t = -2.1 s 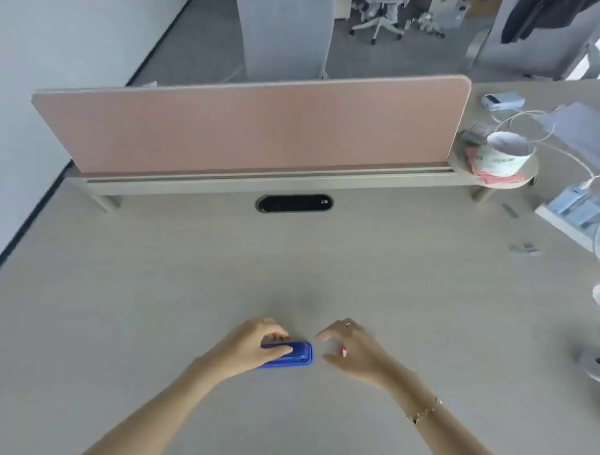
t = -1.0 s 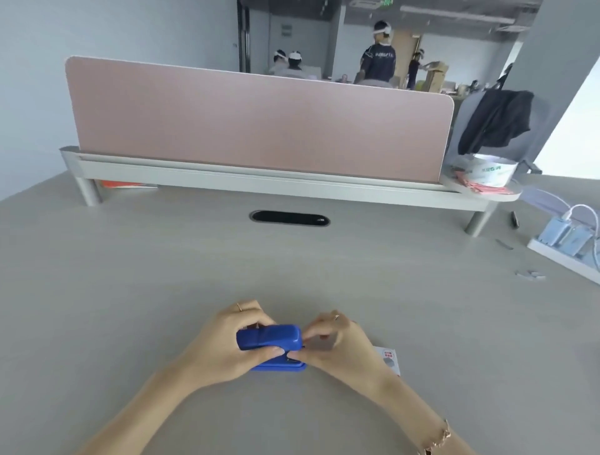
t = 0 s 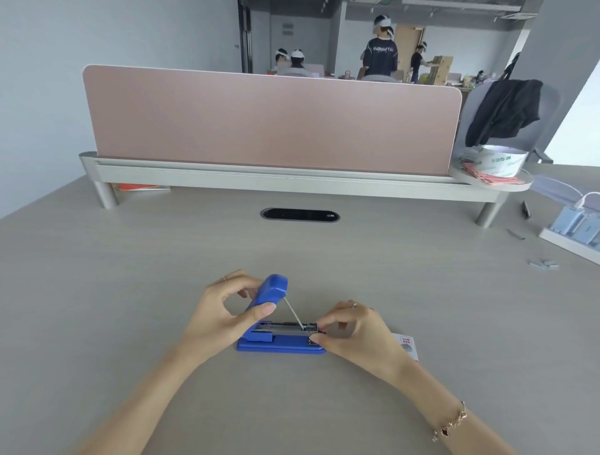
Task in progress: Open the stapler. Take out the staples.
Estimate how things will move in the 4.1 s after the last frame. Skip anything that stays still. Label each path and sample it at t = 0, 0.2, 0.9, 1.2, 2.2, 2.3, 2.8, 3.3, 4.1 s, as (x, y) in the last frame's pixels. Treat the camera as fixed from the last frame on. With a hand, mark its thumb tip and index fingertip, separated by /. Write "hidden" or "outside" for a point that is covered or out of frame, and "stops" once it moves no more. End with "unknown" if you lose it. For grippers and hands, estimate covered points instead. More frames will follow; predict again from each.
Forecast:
blue stapler: (277, 332) (276, 332) (254, 333) (254, 332) (228, 333) stops
left hand: (275, 304)/(277, 297) (255, 297)/(256, 292) (193, 340)/(200, 317) (199, 344)/(200, 322) (374, 347)/(367, 314) (381, 357)/(373, 325) (387, 357)/(372, 331) (374, 353)/(360, 333) (365, 340)/(361, 334)
right hand: (312, 337)/(315, 334) (311, 334)/(314, 330) (313, 336)/(315, 331) (313, 335)/(315, 332) (402, 334)/(402, 323) (398, 356)/(398, 327) (403, 359)/(400, 327) (415, 363)/(415, 341) (401, 343)/(398, 322)

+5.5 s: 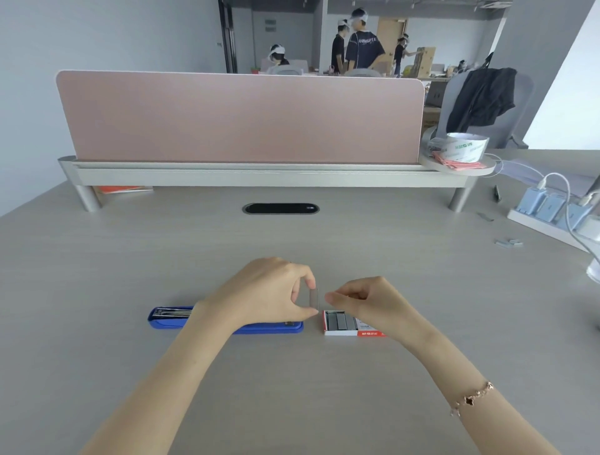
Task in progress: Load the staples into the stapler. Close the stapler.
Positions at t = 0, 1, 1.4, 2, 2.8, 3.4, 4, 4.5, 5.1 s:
blue stapler: (239, 326) (239, 326) (239, 326) (239, 326) (236, 320) (230, 318) (255, 313) (269, 316) (260, 317)
strip of metal staples: (313, 298) (283, 316) (272, 305) (279, 307) (281, 308) (281, 308) (281, 308) hidden hidden
left hand: (319, 307)/(316, 287) (283, 312)/(283, 301) (273, 307)/(266, 295) (272, 310)/(269, 303) (212, 330)/(220, 306) (173, 318)/(180, 305) (263, 295)/(271, 273) (276, 311)/(290, 288) (251, 316)/(261, 303)
right hand: (326, 294)/(330, 308) (278, 315)/(286, 326) (280, 309)/(279, 306) (287, 307)/(287, 307) (292, 328)/(293, 317) (287, 328)/(289, 316) (290, 327)/(291, 312) (289, 327)/(295, 314) (290, 306)/(288, 299)

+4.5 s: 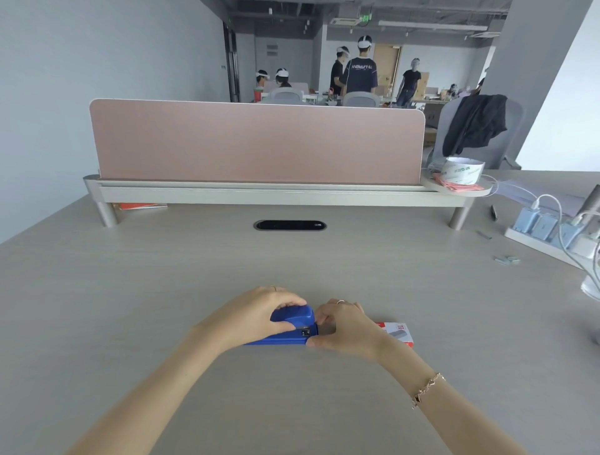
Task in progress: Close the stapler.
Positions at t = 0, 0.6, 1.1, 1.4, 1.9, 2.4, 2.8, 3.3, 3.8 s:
blue stapler: (289, 326) (280, 328) (280, 328) (280, 326) (280, 326) (279, 326) (279, 314) (284, 263) (292, 229)
left hand: (295, 323)/(306, 301) (270, 328)/(279, 315) (272, 328)/(279, 315) (270, 328)/(277, 316) (256, 344)/(257, 328) (256, 342)/(258, 328) (258, 328)/(257, 317) (267, 275)/(266, 267) (277, 238)/(278, 231)
right hand: (306, 338)/(311, 326) (308, 317)/(305, 312) (306, 322)/(306, 313) (307, 319)/(304, 311) (302, 341)/(305, 326) (302, 337)/(302, 322) (302, 322)/(303, 310) (303, 271)/(306, 264) (307, 237)/(308, 233)

